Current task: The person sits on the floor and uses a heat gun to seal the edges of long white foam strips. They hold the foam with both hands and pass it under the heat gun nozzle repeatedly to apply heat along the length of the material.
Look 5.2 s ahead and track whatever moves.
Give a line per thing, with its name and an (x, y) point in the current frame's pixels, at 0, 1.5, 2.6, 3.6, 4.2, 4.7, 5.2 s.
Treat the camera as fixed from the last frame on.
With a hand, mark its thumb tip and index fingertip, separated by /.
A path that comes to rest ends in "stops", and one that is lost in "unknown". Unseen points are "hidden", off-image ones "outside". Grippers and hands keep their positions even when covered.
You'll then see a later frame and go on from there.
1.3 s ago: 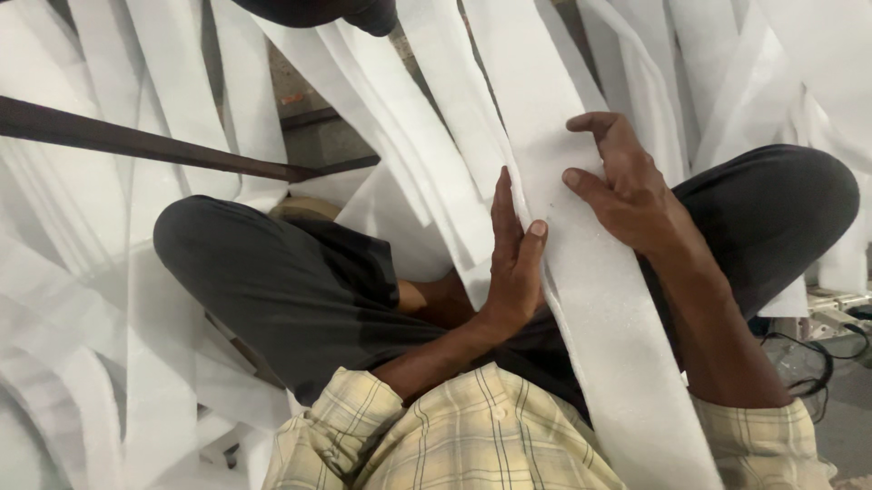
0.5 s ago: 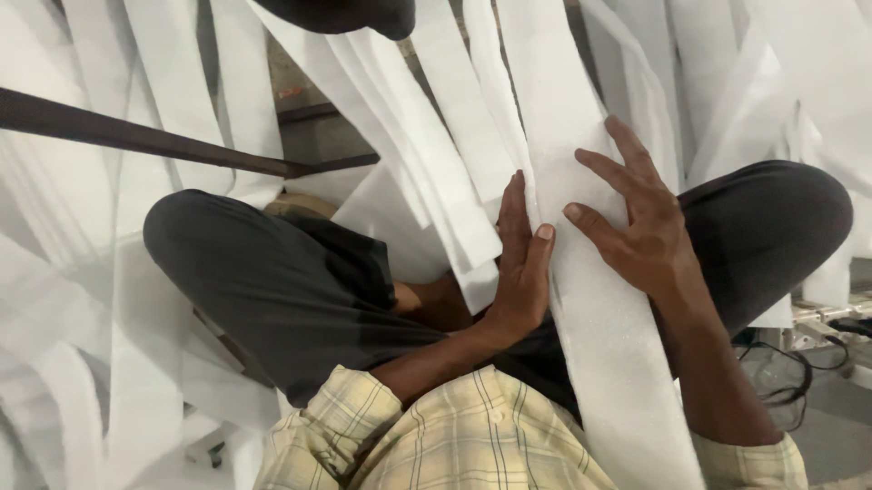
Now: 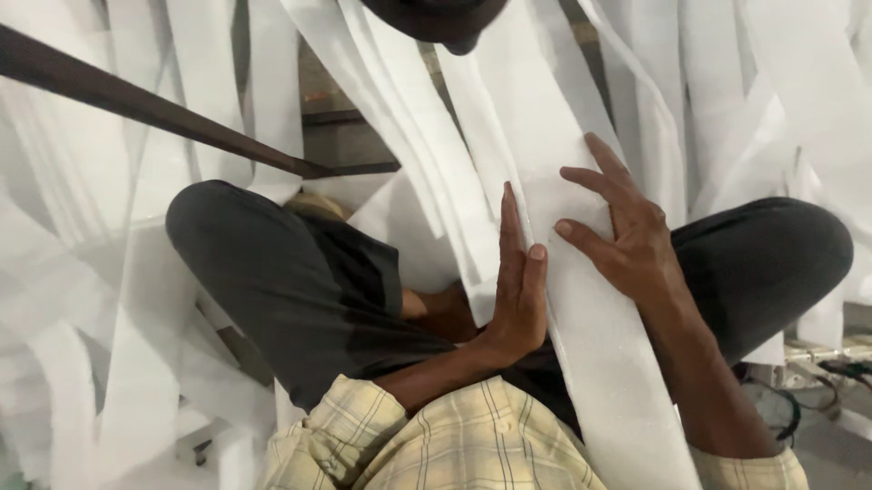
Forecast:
long folded white foam strip: (579, 265) (561, 190) (578, 255) (569, 221) (581, 244) (610, 255) (607, 268)
left hand: (538, 249)/(509, 195) (491, 81)/(440, 32) (555, 180)/(524, 119) (525, 191)/(512, 133) (549, 212)/(515, 162) (573, 235)/(539, 174) (576, 240)/(544, 178)
right hand: (555, 227)/(564, 174) (508, 66)/(517, 17) (563, 163)/(568, 118) (588, 147)/(566, 132) (634, 367)/(591, 300) (632, 226)/(641, 161) (616, 230)/(620, 177)

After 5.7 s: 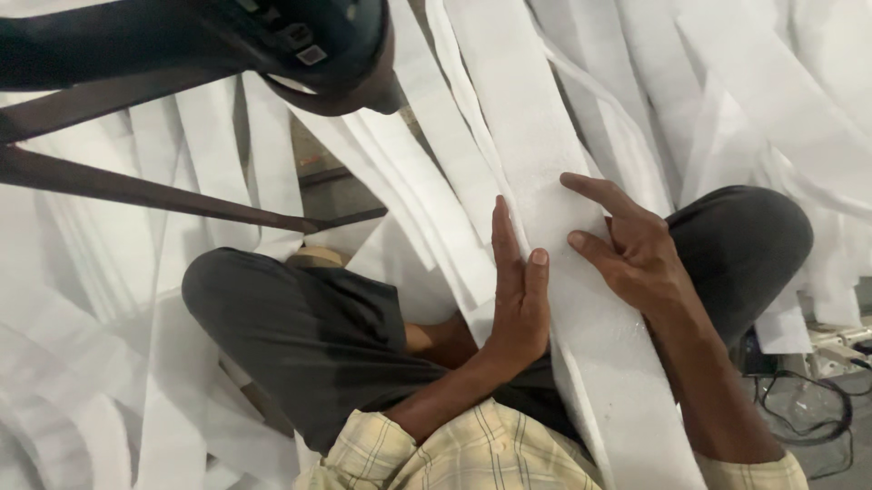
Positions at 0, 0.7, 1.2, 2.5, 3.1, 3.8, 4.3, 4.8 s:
long folded white foam strip: (583, 286) (533, 282) (542, 236) (574, 304) (597, 307) (628, 337) (626, 357) (616, 355)
left hand: (540, 254)/(501, 204) (422, 290)/(436, 195) (333, 106)/(378, 32) (513, 277)/(488, 190) (547, 203)/(508, 144) (585, 260)/(542, 195) (565, 290)/(511, 216) (564, 314)/(513, 244)
right hand: (571, 238)/(570, 182) (504, 213)/(491, 165) outside/(426, 9) (560, 235)/(555, 175) (598, 325)/(606, 254) (671, 315)/(636, 240) (631, 264)/(609, 223) (591, 266)/(583, 210)

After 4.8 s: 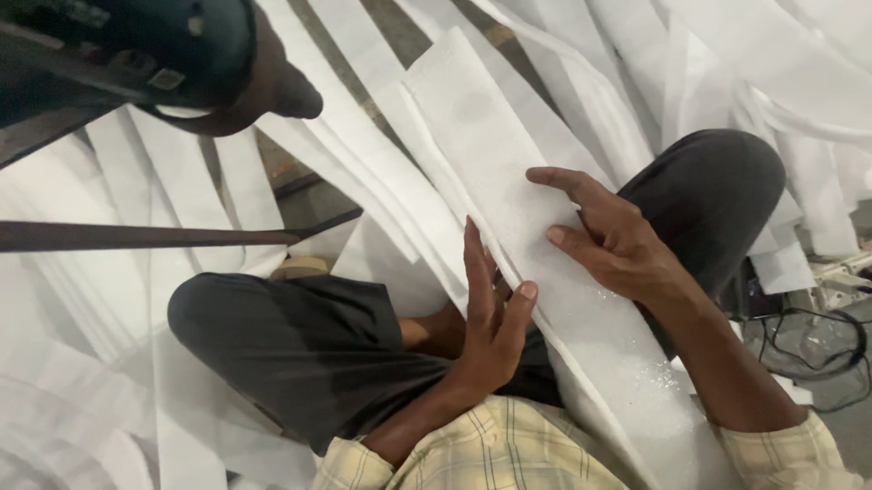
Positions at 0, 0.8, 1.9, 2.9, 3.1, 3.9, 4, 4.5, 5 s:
long folded white foam strip: (586, 320) (521, 284) (575, 293) (624, 306) (626, 299) (573, 302) (574, 315) (572, 309) (551, 305)
left hand: (527, 287)/(472, 223) (411, 261)/(391, 194) (496, 165)/(440, 119) (572, 265)/(500, 184) (582, 278)/(519, 188) (493, 240)/(453, 188) (483, 240)/(445, 192) (478, 236)/(439, 193) (465, 243)/(415, 195)
right hand: (550, 234)/(535, 178) (459, 191)/(442, 139) (514, 135)/(499, 63) (599, 213)/(600, 120) (630, 246)/(624, 157) (532, 193)/(507, 139) (518, 197)/(497, 144) (510, 191)/(486, 128) (497, 206)/(466, 147)

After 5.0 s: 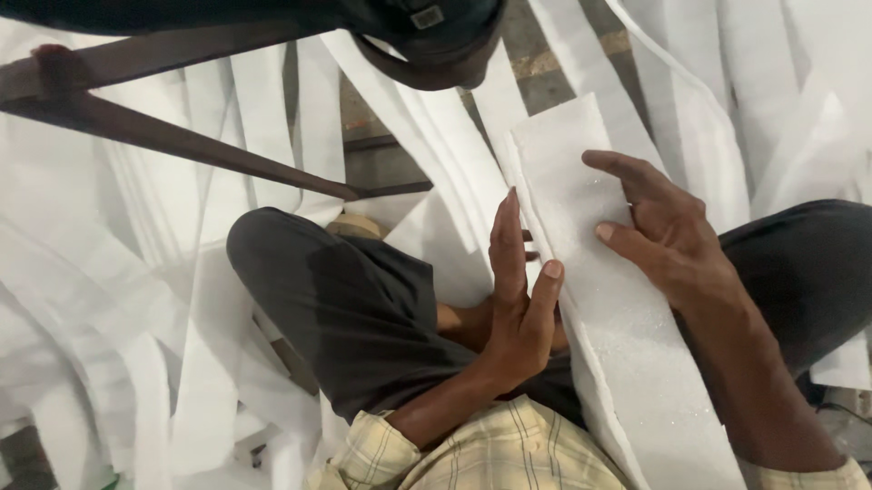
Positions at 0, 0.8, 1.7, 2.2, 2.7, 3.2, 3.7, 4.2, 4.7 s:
long folded white foam strip: (634, 361) (612, 311) (666, 409) (632, 456) (618, 441) (712, 346) (828, 209) (757, 251) (582, 256)
left hand: (553, 264)/(512, 197) (422, 113)/(436, 40) (645, 286)/(613, 176) (559, 341)/(539, 236) (538, 315)/(512, 228) (605, 273)/(582, 211) (795, 399)/(759, 244) (679, 195)/(706, 185) (497, 193)/(518, 184)
right hand: (601, 235)/(586, 161) (511, 53)/(493, 1) (684, 275)/(724, 168) (661, 340)/(703, 212) (633, 335)/(670, 242) (705, 386)/(807, 302) (663, 429)/(740, 352) (807, 273)/(870, 205) (608, 199)/(628, 145)

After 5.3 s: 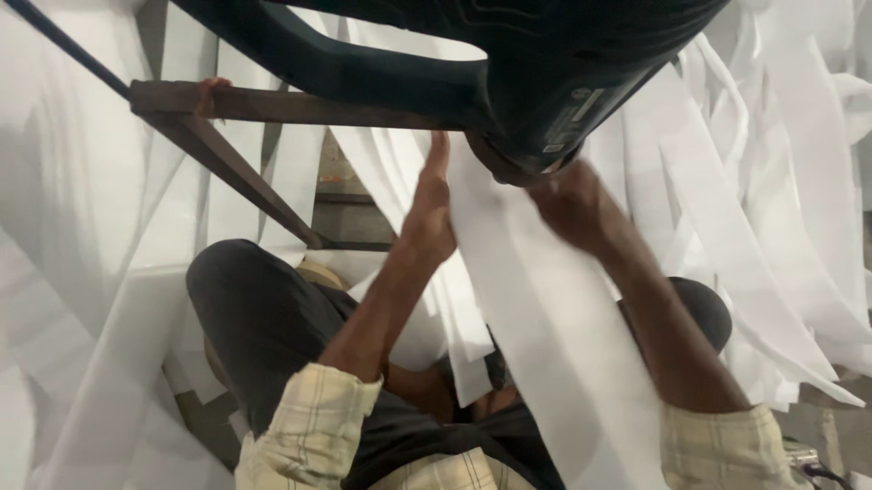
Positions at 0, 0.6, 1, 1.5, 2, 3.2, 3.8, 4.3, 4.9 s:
long folded white foam strip: (545, 306) (585, 340) (589, 371) (555, 369) (524, 356) (521, 299) (514, 291) (501, 283) (508, 266)
left hand: (439, 159)/(483, 128) (558, 250)/(561, 251) (583, 257)/(567, 248) (523, 247)/(516, 253) (455, 216)/(445, 217) (419, 139)/(440, 130) (405, 156)/(418, 145) (394, 99)/(390, 94) (411, 117)/(443, 109)
right hand: (529, 171)/(532, 166) (623, 415)/(645, 378) (631, 444)/(645, 404) (617, 472)/(636, 420) (607, 451)/(615, 393) (532, 229)/(544, 178) (544, 268)/(558, 208) (622, 443)/(635, 401) (620, 386)/(633, 354)

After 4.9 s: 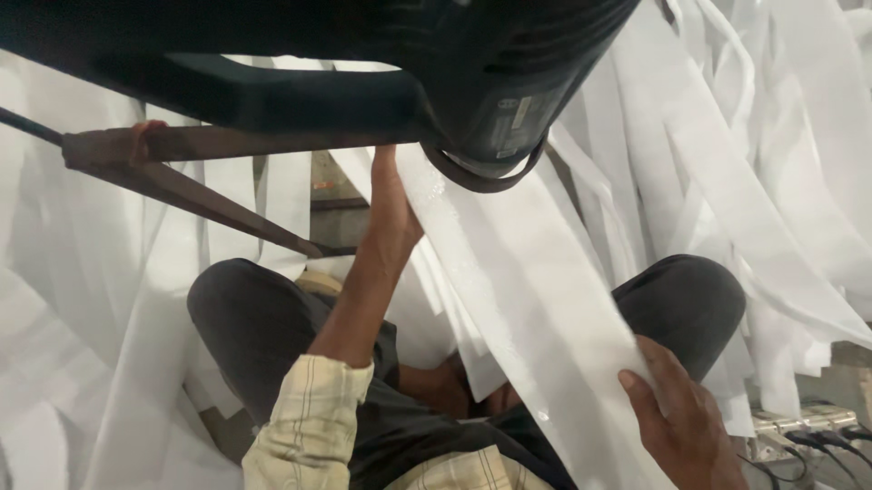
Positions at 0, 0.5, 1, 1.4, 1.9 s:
long folded white foam strip: (504, 265) (481, 251) (474, 234) (460, 220) (455, 214)
left hand: (390, 125)/(424, 111) (351, 80)/(359, 77) (394, 147)/(426, 127) (402, 214)/(457, 201) (377, 141)/(422, 127)
right hand: (629, 377)/(641, 342) (660, 476)/(661, 444) (626, 412)/(634, 385) (593, 358)/(599, 332) (550, 321)/(560, 264)

